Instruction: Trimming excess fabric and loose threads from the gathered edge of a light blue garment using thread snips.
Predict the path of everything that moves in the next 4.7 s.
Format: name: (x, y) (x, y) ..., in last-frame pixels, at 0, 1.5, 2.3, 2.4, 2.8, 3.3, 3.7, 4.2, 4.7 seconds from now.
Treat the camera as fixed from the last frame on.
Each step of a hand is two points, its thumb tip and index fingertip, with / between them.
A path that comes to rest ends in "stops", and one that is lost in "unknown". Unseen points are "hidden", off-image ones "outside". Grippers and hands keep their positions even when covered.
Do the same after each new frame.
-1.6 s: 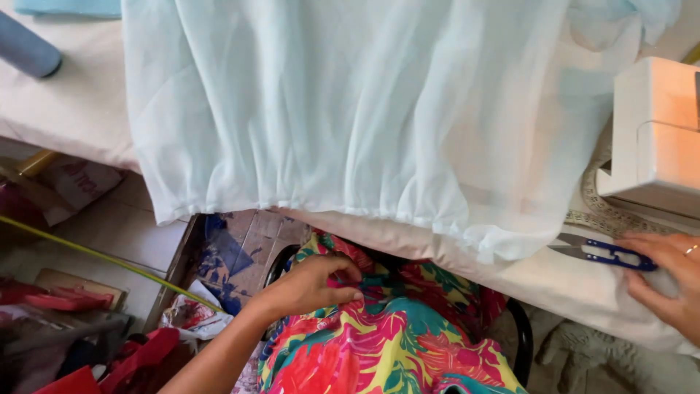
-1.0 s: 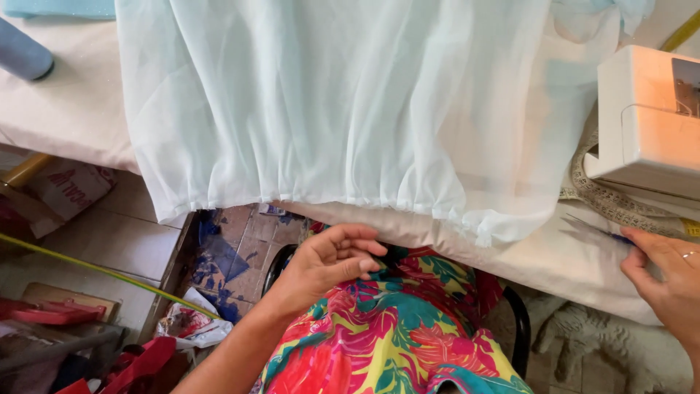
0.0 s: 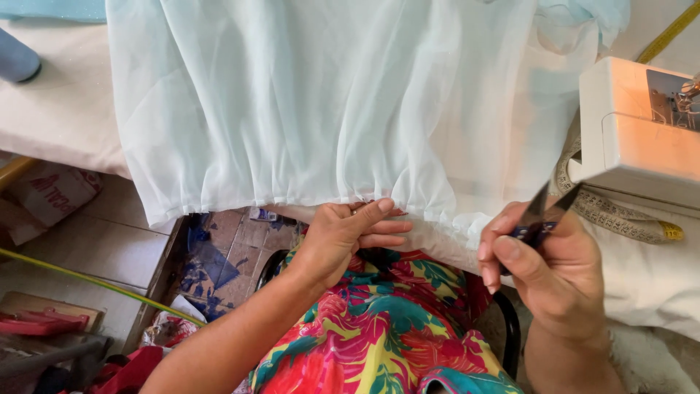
blue-handled thread snips: (536, 222) (487, 225) (583, 238) (541, 243) (437, 248) (423, 247) stops
light blue sheer gathered garment: (340, 112) (348, 107) (354, 90) stops
left hand: (391, 202)/(400, 214) (395, 199)/(397, 216) (384, 189)/(392, 202) (387, 191)/(391, 214) (384, 192)/(388, 220) (383, 188)/(399, 223) (384, 189)/(403, 220) (383, 187)/(403, 223) (384, 187)/(402, 226)
right hand: (505, 244)/(499, 231) (502, 202)/(457, 206) (608, 214)/(570, 221) (563, 218)/(518, 236) (433, 211)/(407, 241) (411, 210)/(397, 240) stops

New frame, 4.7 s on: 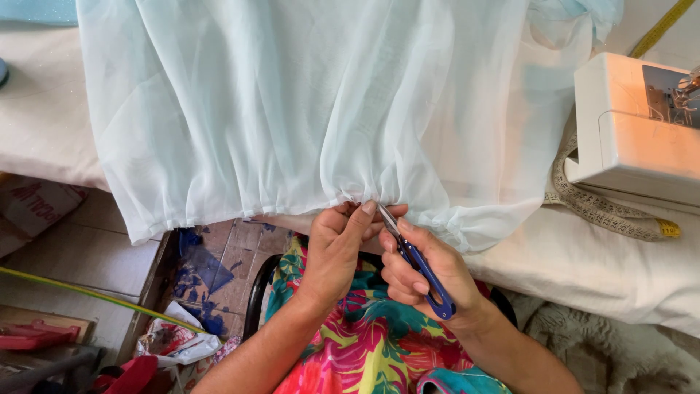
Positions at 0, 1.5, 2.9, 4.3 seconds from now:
blue-handled thread snips: (416, 259) (416, 259) (440, 272) (443, 235)
left hand: (372, 201)/(391, 240) (373, 203)/(393, 237) (370, 217)/(381, 224) (388, 175)/(393, 179)
right hand: (401, 222)/(391, 250) (400, 221)/(393, 249) (429, 233)/(411, 263) (431, 198)/(410, 227)

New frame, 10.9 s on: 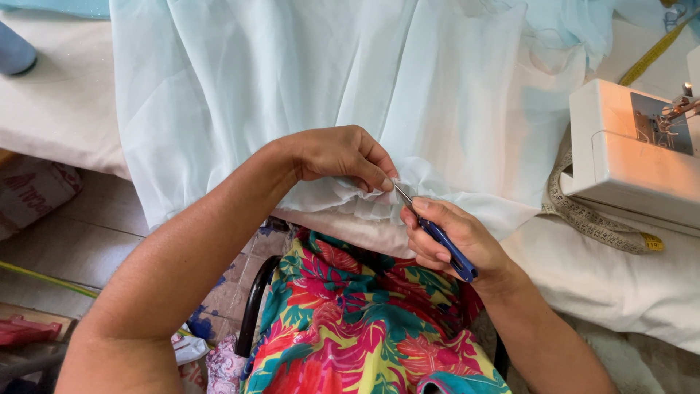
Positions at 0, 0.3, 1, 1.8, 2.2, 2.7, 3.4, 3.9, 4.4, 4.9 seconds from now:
blue-handled thread snips: (433, 232) (434, 231) (436, 232) (435, 232) (435, 231) (435, 230) (431, 230) (429, 231) (428, 231) (441, 188)
right hand: (418, 200)/(408, 225) (421, 198)/(409, 226) (422, 200)/(412, 227) (420, 201)/(411, 227) (421, 197)/(410, 225) (420, 200)/(409, 226) (415, 198)/(406, 225) (414, 199)/(406, 225) (415, 200)/(405, 227) (403, 199)/(410, 169)

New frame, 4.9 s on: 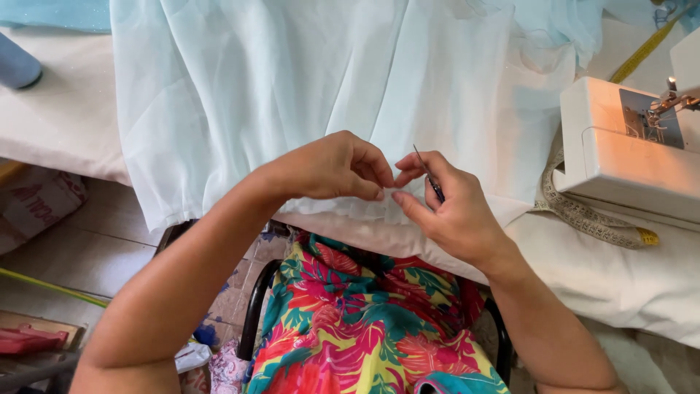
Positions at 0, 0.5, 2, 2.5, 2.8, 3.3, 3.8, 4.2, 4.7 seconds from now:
blue-handled thread snips: (434, 185) (438, 196) (422, 195) (418, 192) (408, 216) (410, 240) stops
left hand: (379, 198)/(389, 192) (391, 210)/(385, 203) (369, 198)/(371, 199) (366, 201)/(367, 202) (363, 198)/(368, 196) (366, 199)/(369, 195) (368, 203)/(371, 197) stops
right hand: (398, 197)/(404, 168) (409, 198)/(405, 183) (392, 200)/(394, 176) (386, 198)/(393, 166) (419, 217)/(391, 211) (396, 201)/(400, 249) (392, 202)/(402, 246) (390, 206)/(393, 240) (390, 209)/(383, 237)

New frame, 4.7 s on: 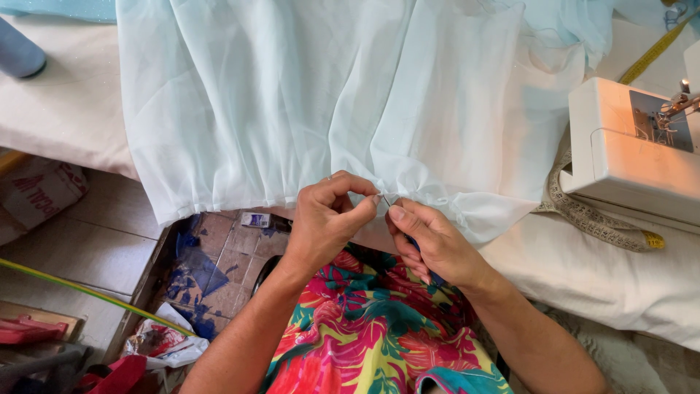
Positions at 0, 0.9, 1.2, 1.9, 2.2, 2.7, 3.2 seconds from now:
blue-handled thread snips: (412, 240) (428, 196) (430, 199) (536, 230) (553, 181) (449, 53) (471, 45)
left hand: (373, 201)/(376, 196) (368, 205)/(368, 193) (377, 196)/(381, 192) (267, 180)/(266, 158) (176, 110)/(125, 84) (180, 51)/(168, 65) (276, 23)/(229, 58)
right hand: (395, 207)/(387, 235) (399, 196)/(407, 180) (401, 193)/(411, 180) (487, 234)/(492, 203) (512, 179)/(523, 162) (435, 71)/(445, 65) (431, 53)/(461, 55)

